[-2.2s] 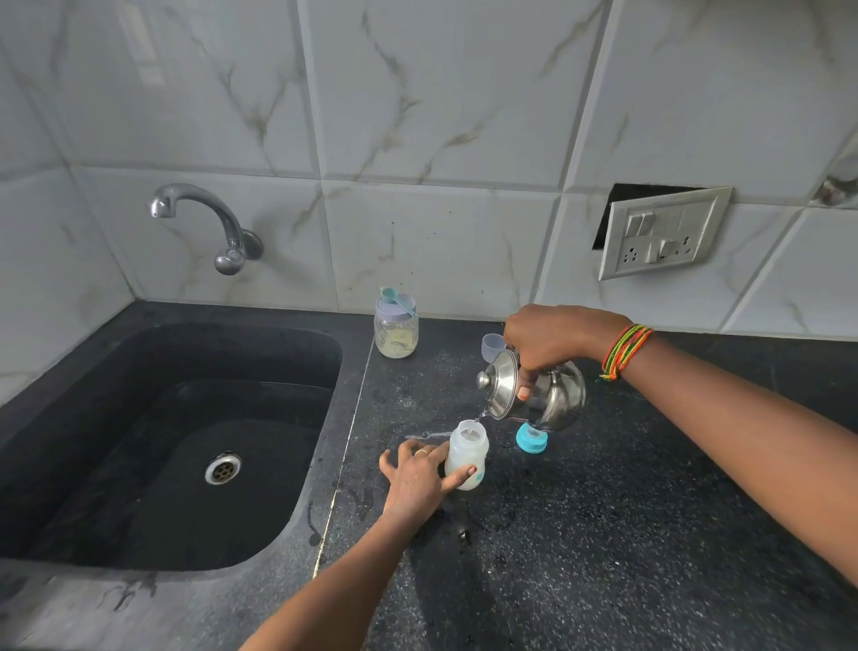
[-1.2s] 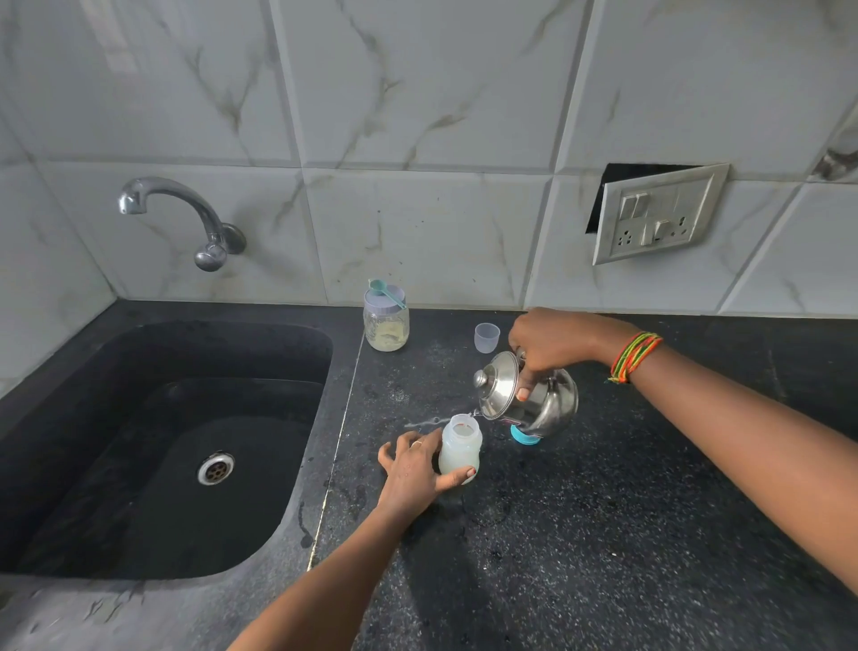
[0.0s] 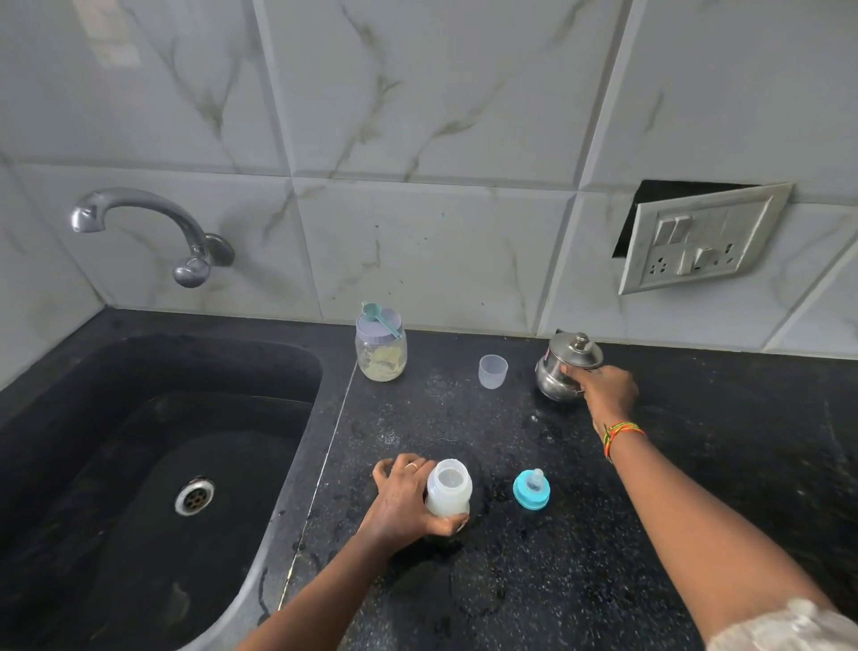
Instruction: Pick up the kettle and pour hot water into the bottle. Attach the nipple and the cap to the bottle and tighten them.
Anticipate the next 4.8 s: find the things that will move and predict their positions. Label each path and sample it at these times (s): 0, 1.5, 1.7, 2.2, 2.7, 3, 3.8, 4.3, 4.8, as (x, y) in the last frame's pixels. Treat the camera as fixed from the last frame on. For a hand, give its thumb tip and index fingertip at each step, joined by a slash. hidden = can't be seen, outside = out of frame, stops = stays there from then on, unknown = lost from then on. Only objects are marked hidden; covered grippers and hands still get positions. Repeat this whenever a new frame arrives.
translucent baby bottle: (448, 494) (450, 491) (450, 495) (453, 499) (452, 501) (446, 503) (451, 447) (450, 460) (446, 470)
bottle nipple with blue ring: (531, 489) (500, 457) (454, 465) (448, 477) (449, 477) (447, 461) (462, 416) (452, 436) (448, 446)
clear plastic bottle cap: (492, 370) (492, 370) (492, 370) (492, 370) (492, 370) (492, 370) (492, 370) (492, 370) (461, 360)
left hand: (467, 518)/(446, 474) (472, 513)/(443, 467) (470, 512)/(442, 469) (469, 512)/(441, 468) (470, 515)/(441, 473) (471, 516)/(458, 487) (472, 444)/(451, 425) (471, 465)/(448, 430) (469, 476)/(445, 438)
right hand: (562, 365)/(578, 379) (497, 476)/(488, 442) (461, 484)/(435, 453) (433, 492)/(452, 465) (448, 498)/(450, 461) (434, 482)/(446, 437) (423, 414)/(446, 425) (497, 375)/(473, 349) (457, 355)/(469, 359)

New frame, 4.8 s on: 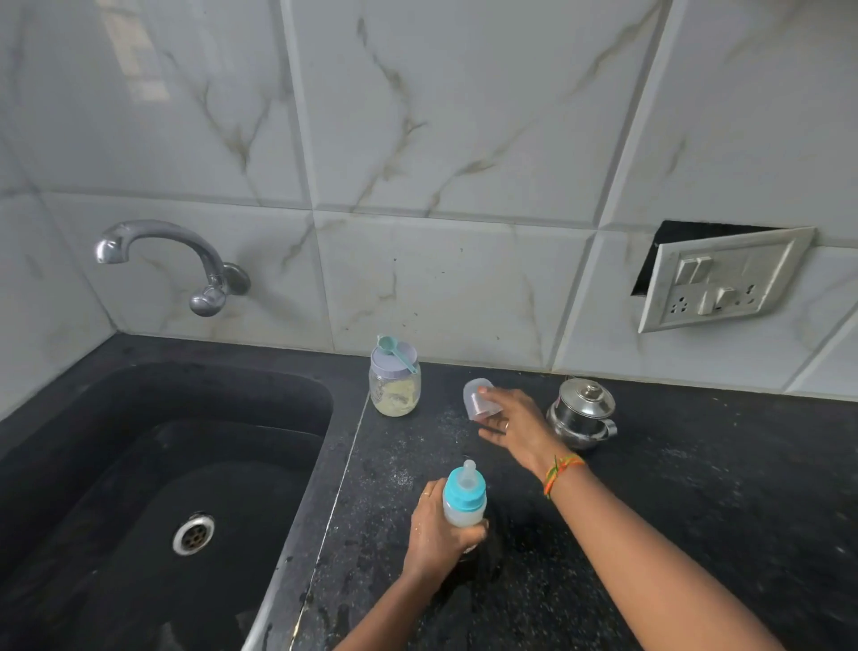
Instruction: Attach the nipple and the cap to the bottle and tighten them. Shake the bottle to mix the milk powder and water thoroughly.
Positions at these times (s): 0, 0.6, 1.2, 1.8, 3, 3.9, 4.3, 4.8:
translucent baby bottle: (464, 517) (469, 548) (470, 547) (469, 546) (521, 515) (529, 529) (529, 513) (526, 507)
bottle nipple with blue ring: (465, 490) (469, 521) (470, 524) (465, 527) (560, 481) (569, 498) stops
clear plastic bottle cap: (480, 399) (479, 504) (470, 514) (467, 516) (578, 468) (585, 487) (592, 485) (592, 494)
left hand: (488, 524)/(462, 481) (496, 555)/(468, 508) (491, 558)/(470, 512) (495, 565)/(471, 521) (495, 575)/(473, 496) (445, 527)/(445, 485) stops
right hand: (476, 394)/(487, 397) (480, 532)/(460, 490) (436, 477)/(456, 488) (458, 479)/(463, 487) (526, 507)/(584, 456) (551, 512)/(592, 479) (553, 500)/(591, 480) (547, 501)/(588, 482)

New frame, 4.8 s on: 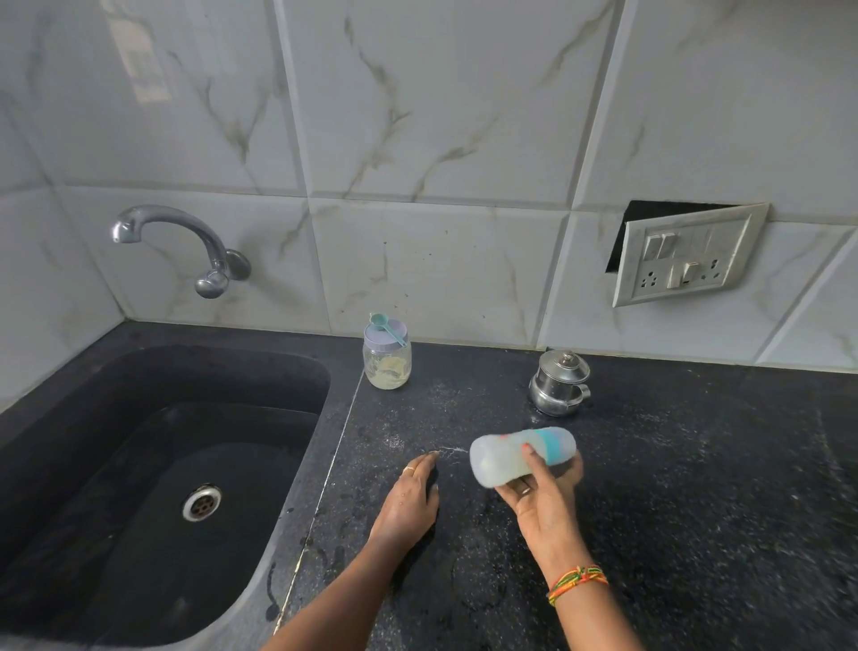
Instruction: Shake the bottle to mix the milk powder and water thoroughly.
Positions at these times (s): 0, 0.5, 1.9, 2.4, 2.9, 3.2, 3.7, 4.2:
translucent baby bottle: (504, 458) (514, 444) (500, 469) (502, 454) (512, 450) (519, 447) (503, 464) (499, 463)
bottle nipple with blue ring: (547, 447) (560, 447) (538, 443) (546, 440) (559, 443) (566, 446) (541, 439) (540, 438)
clear plastic bottle cap: (563, 444) (574, 447) (557, 433) (564, 435) (574, 441) (581, 447) (560, 429) (558, 429)

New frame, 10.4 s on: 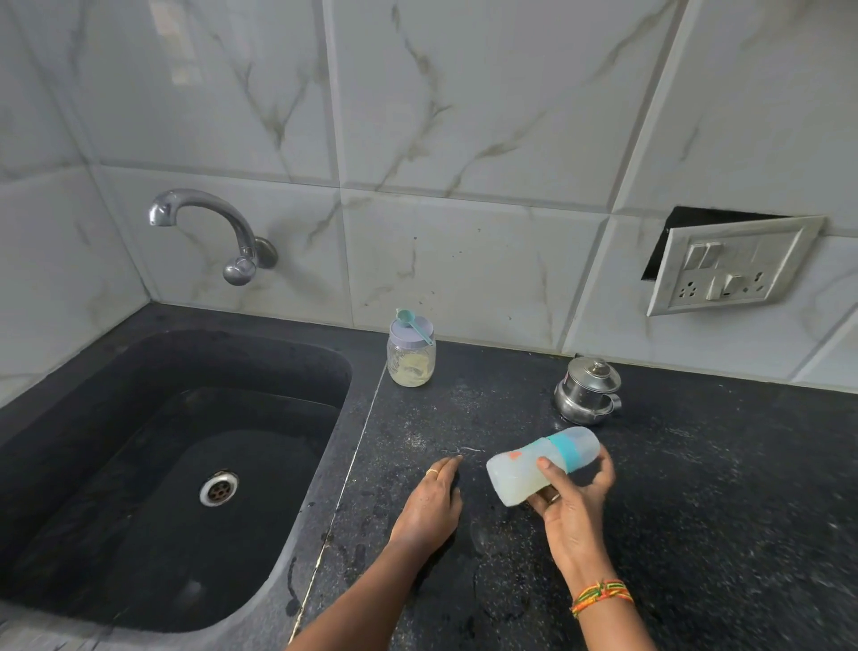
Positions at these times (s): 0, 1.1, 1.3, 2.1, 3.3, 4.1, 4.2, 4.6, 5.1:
translucent baby bottle: (521, 472) (520, 480) (527, 462) (531, 468) (528, 470) (523, 474) (536, 460) (519, 471) (527, 465)
bottle nipple with blue ring: (564, 452) (554, 450) (573, 447) (577, 453) (574, 456) (566, 453) (582, 456) (562, 451) (574, 458)
clear plastic bottle cap: (583, 444) (572, 437) (591, 443) (594, 449) (593, 452) (586, 446) (599, 456) (583, 446) (592, 457)
right hand: (539, 462)/(588, 438) (536, 464)/(585, 431) (538, 459)/(585, 431) (547, 461)/(589, 435) (546, 462)/(592, 440) (547, 460)/(594, 438) (556, 456)/(599, 442) (539, 460)/(584, 435) (543, 461)/(588, 441)

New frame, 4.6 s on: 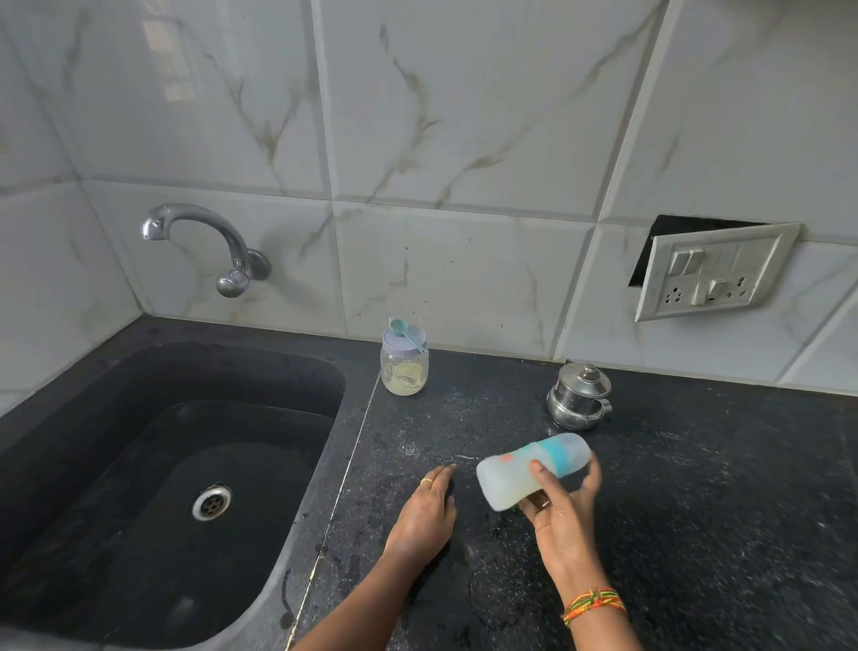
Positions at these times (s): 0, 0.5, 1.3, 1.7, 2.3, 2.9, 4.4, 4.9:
translucent baby bottle: (512, 477) (520, 471) (499, 489) (513, 474) (513, 472) (510, 472) (516, 470) (504, 484)
bottle nipple with blue ring: (554, 456) (566, 463) (533, 460) (557, 464) (558, 457) (554, 459) (560, 464) (543, 461)
clear plastic bottle cap: (574, 451) (583, 461) (552, 449) (574, 461) (576, 452) (573, 454) (577, 463) (562, 452)
left hand: (450, 492)/(450, 458) (451, 493)/(450, 459) (451, 493)/(452, 460) (451, 493)/(453, 460) (453, 497)/(456, 484) stops

